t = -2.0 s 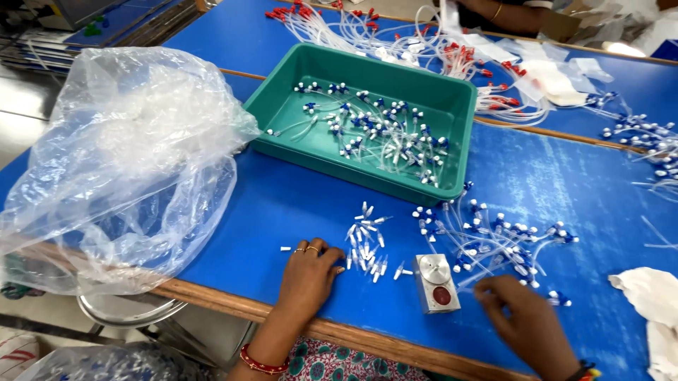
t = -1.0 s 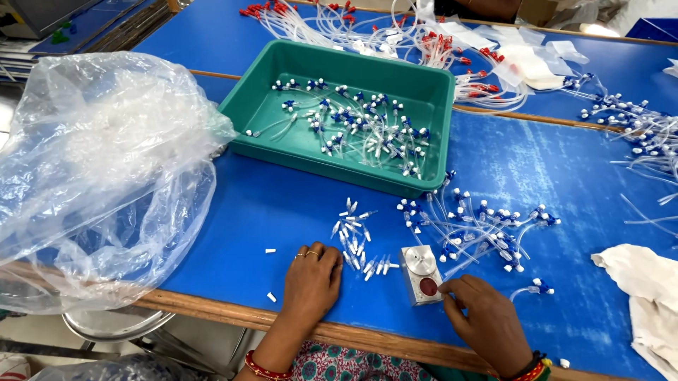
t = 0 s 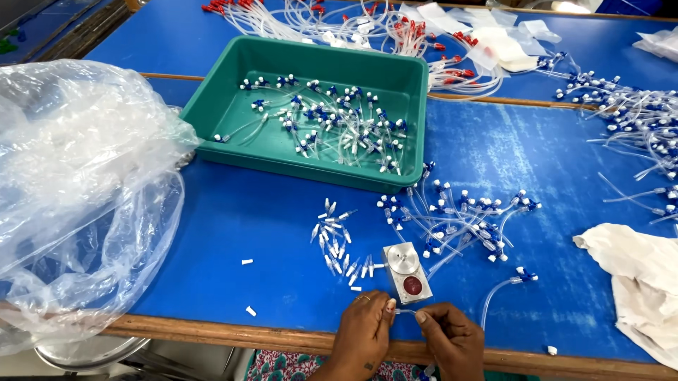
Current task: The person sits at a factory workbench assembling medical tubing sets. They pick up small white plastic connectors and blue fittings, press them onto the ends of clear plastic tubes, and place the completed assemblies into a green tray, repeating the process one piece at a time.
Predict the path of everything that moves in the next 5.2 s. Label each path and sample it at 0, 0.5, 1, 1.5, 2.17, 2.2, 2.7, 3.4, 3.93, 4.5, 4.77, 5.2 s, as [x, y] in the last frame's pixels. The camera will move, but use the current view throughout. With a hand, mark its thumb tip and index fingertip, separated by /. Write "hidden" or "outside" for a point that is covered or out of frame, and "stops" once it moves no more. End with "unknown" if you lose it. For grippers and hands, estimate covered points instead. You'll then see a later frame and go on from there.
clear tube with blue stopcock: [411, 312] [405, 318] [392, 155] [404, 125] stops
clear tube with blue stopcock: [501, 284] [501, 284] [501, 284] [454, 305] [438, 299] [430, 302] [413, 317] [406, 323] [392, 177] hidden hidden hidden
clear tube with blue stopcock: hidden hidden hidden hidden hidden hidden hidden hidden hidden [442, 236] [451, 255] [430, 297]
small white connector: [396, 310] [397, 315] [375, 192] [426, 115] stops
small white connector: hidden hidden hidden hidden [362, 283] [372, 288] [394, 309] [397, 317] [358, 181] hidden hidden hidden
small white connector: hidden hidden hidden hidden hidden hidden hidden hidden hidden [363, 263] [359, 266] [401, 307]
left hand: [393, 301]/[386, 317] [399, 310]/[388, 320] [331, 202]/[344, 209] [363, 279]/[351, 271] [359, 279]/[362, 285] [362, 280]/[367, 291] [390, 291]/[381, 318] [397, 299]/[388, 322] [324, 184]/[341, 187] [365, 267]/[360, 255] [360, 273]/[355, 267] [396, 302]/[398, 299]
right hand: [425, 314]/[423, 315] [415, 322]/[412, 321] [495, 288]/[491, 271] [461, 298]/[453, 289] [436, 304]/[429, 293] [435, 304]/[428, 294] [419, 314]/[413, 315] [409, 319]/[406, 319] [483, 258]/[481, 241] [445, 232]/[442, 231] [459, 250]/[457, 241] [436, 301]/[435, 293]

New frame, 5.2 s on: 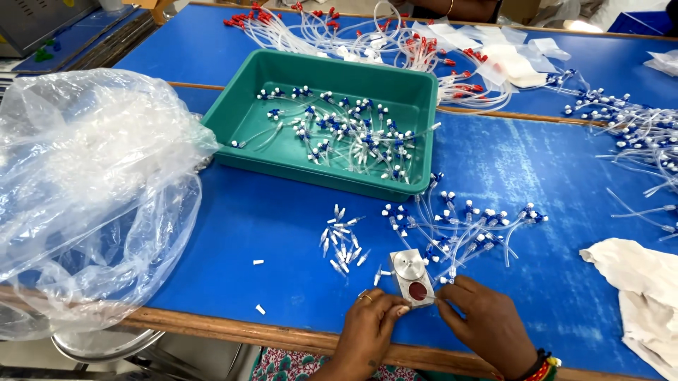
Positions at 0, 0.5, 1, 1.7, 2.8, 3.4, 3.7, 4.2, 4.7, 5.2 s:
clear tube with blue stopcock: [435, 300] [429, 309] [420, 314] [423, 317] [381, 166] hidden hidden hidden hidden hidden
clear tube with blue stopcock: [453, 257] [453, 257] [453, 257] [453, 257] [453, 257] [456, 273] [471, 284] [437, 301] [429, 300] [423, 314]
small white connector: [407, 308] [408, 305] [409, 313] [411, 317] [356, 185] hidden hidden hidden hidden hidden
small white connector: hidden hidden hidden hidden hidden [335, 265] [335, 269] [359, 283] [397, 304] [404, 310]
left hand: [401, 303]/[404, 301] [404, 303]/[412, 302] [401, 301]/[396, 323] [408, 305]/[401, 320] [344, 180]/[363, 194] [331, 261]/[334, 255] [333, 271]/[335, 262] [352, 286]/[355, 278] [385, 299]/[387, 311] [394, 301]/[387, 321]
right hand: [441, 304]/[440, 295] [439, 312]/[432, 311] [433, 315]/[428, 314] [438, 314]/[433, 316] [511, 269]/[507, 253] [453, 256]/[460, 253] [465, 276]/[469, 254] [440, 303]/[440, 296] [451, 307]/[445, 307] [434, 316]/[430, 316]

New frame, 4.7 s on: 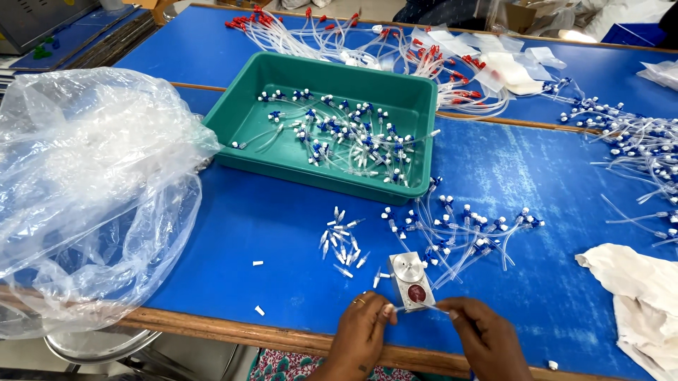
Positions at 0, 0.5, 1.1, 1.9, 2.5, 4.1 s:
clear tube with blue stopcock: [429, 306] [423, 319] [415, 321] [415, 325] [362, 187] hidden
small white connector: [398, 309] [404, 315] [404, 320] [407, 323] [348, 202] hidden
left hand: [386, 304]/[387, 316] [395, 306]/[388, 326] [401, 314]/[392, 322] [403, 318]/[397, 321] [350, 211]/[363, 226] outside/[330, 376]
right hand: [451, 313]/[445, 312] [434, 322]/[429, 322] [429, 325]/[422, 328] [426, 327]/[421, 328] [498, 308]/[471, 290] [436, 329]/[437, 315]

